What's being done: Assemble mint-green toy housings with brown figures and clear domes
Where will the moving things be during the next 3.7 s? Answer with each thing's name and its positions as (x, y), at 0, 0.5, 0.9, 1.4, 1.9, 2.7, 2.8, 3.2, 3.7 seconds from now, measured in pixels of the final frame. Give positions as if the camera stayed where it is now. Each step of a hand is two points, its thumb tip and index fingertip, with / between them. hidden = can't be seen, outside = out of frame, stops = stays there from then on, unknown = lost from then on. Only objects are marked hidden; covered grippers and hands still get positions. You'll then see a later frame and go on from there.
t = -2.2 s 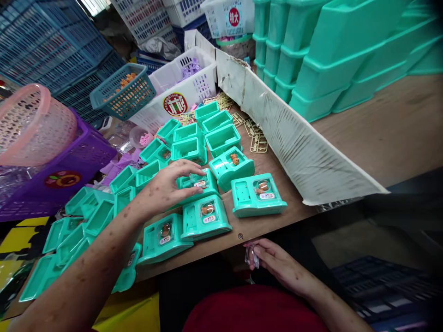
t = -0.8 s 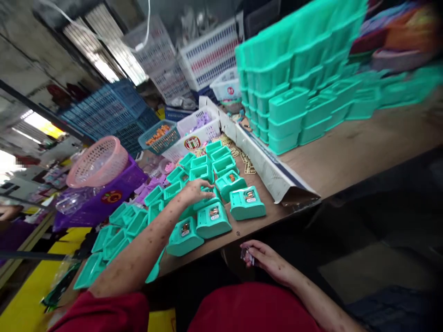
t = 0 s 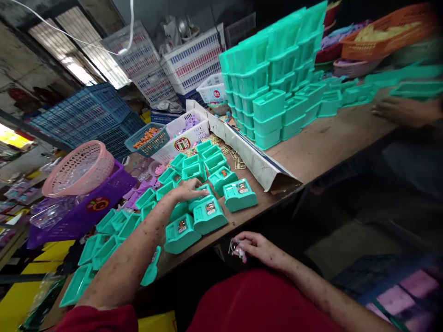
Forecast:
clear plastic dome: (237, 249) (251, 227) (246, 223) (224, 168) (221, 170) (224, 170) (224, 170) (222, 169) (220, 170)
left hand: (209, 191)/(202, 185) (242, 238)/(254, 216) (244, 221)/(246, 201) (230, 165)/(227, 161) (226, 162)/(220, 162) (230, 171)/(225, 164) (231, 171)/(225, 164) (231, 169)/(226, 164) (229, 172)/(225, 169)
right hand: (239, 240)/(234, 241) (252, 220)/(243, 214) (253, 223)/(240, 232) (248, 238)/(239, 246) (257, 233)/(246, 241) (260, 232)/(248, 240) (260, 232)/(248, 240) (258, 232)/(246, 240) (252, 233)/(242, 241)

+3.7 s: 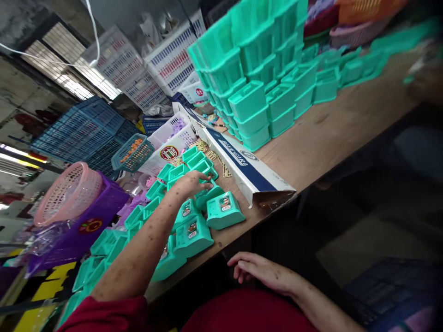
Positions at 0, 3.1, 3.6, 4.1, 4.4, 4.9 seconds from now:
clear plastic dome: (205, 183) (201, 192) stops
black smartphone: hidden hidden hidden outside outside (206, 321)

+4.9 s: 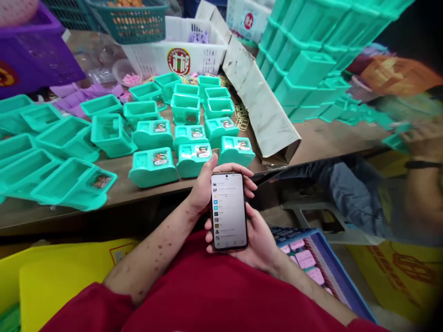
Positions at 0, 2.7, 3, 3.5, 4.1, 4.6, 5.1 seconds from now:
mint-green toy housing: (153, 167) (153, 167) (154, 165) (138, 146) (129, 138) stops
mint-green toy housing: (194, 159) (194, 159) (188, 155) (188, 143) (182, 119) stops
mint-green toy housing: (237, 151) (237, 151) (237, 151) (237, 151) (237, 154) (225, 141) (238, 145)
mint-green toy housing: (153, 134) (153, 134) (153, 134) (153, 134) (150, 135) (136, 123) (139, 113)
left hand: (217, 149)/(252, 176) (208, 207)/(215, 190) (149, 182)/(159, 163) (150, 171)/(152, 160) (156, 147)/(152, 143) (183, 129)/(176, 118) (207, 143)/(190, 143)
right hand: (239, 201)/(210, 211) (263, 213)/(257, 199) (194, 178)/(183, 155) (192, 191)/(182, 172) (220, 177)/(224, 156) (217, 150)/(218, 132) (211, 143)/(215, 138)

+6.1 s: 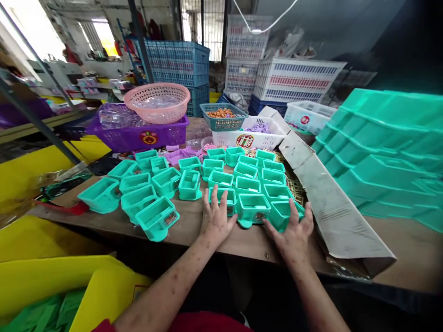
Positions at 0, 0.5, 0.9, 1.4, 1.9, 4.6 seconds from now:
mint-green toy housing: (221, 200) (214, 192) (206, 187) (207, 191) stops
mint-green toy housing: (253, 207) (246, 206) (237, 203) stops
mint-green toy housing: (284, 214) (270, 210) (260, 203) (264, 206) stops
mint-green toy housing: (277, 194) (276, 189) (268, 184) stops
mint-green toy housing: (158, 219) (158, 219) (158, 219) (162, 216) (179, 206) hidden
mint-green toy housing: (273, 167) (280, 164) (285, 169) stops
left hand: (235, 213)/(227, 192) (235, 218)/(234, 200) (220, 205)/(219, 188) (165, 230)/(156, 208) (157, 197)/(151, 184) (302, 245)/(300, 239)
right hand: (264, 221)/(293, 202) (265, 221)/(279, 201) (256, 218)/(279, 201) (241, 234)/(239, 219) (242, 238)/(242, 222) (243, 239)/(241, 223)

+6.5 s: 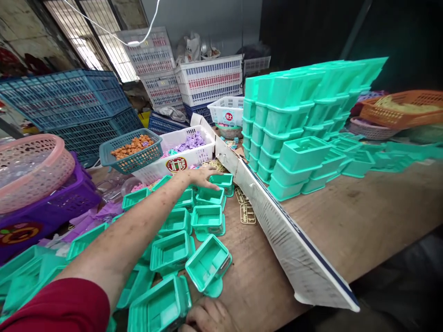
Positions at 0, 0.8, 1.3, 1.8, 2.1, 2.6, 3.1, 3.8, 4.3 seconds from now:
mint-green toy housing: (210, 197) (213, 194) (219, 191) (225, 190) stops
mint-green toy housing: (221, 184) (217, 178) (209, 176) (215, 173) stops
mint-green toy housing: (184, 198) (184, 198) (184, 198) (184, 198) (184, 198) (177, 199) (200, 196) stops
mint-green toy housing: hidden hidden (161, 189) (161, 189) (161, 189) (161, 189) (161, 189) (173, 188) (176, 185)
left hand: (215, 186)/(218, 172) (211, 201)/(211, 177) (222, 190)/(203, 178) (218, 174)/(208, 173) (202, 180)/(199, 170) (188, 195)/(188, 184) (194, 188)/(189, 189) (168, 190)/(167, 190) (148, 200)/(145, 195)

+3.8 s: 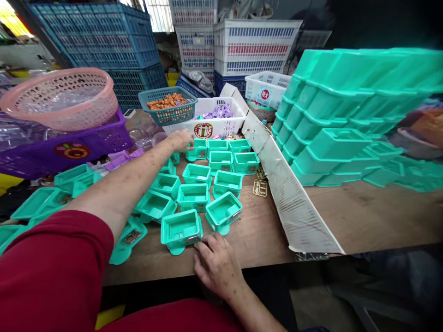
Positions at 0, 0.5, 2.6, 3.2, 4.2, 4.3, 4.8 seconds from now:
mint-green toy housing: (221, 160) (221, 160) (221, 160) (221, 160) (221, 160) (221, 160) (220, 151)
mint-green toy housing: (167, 153) (169, 155) (182, 155) hidden (196, 160) stops
left hand: (193, 150)/(191, 150) (174, 153)/(172, 149) (192, 144)/(188, 137) unknown

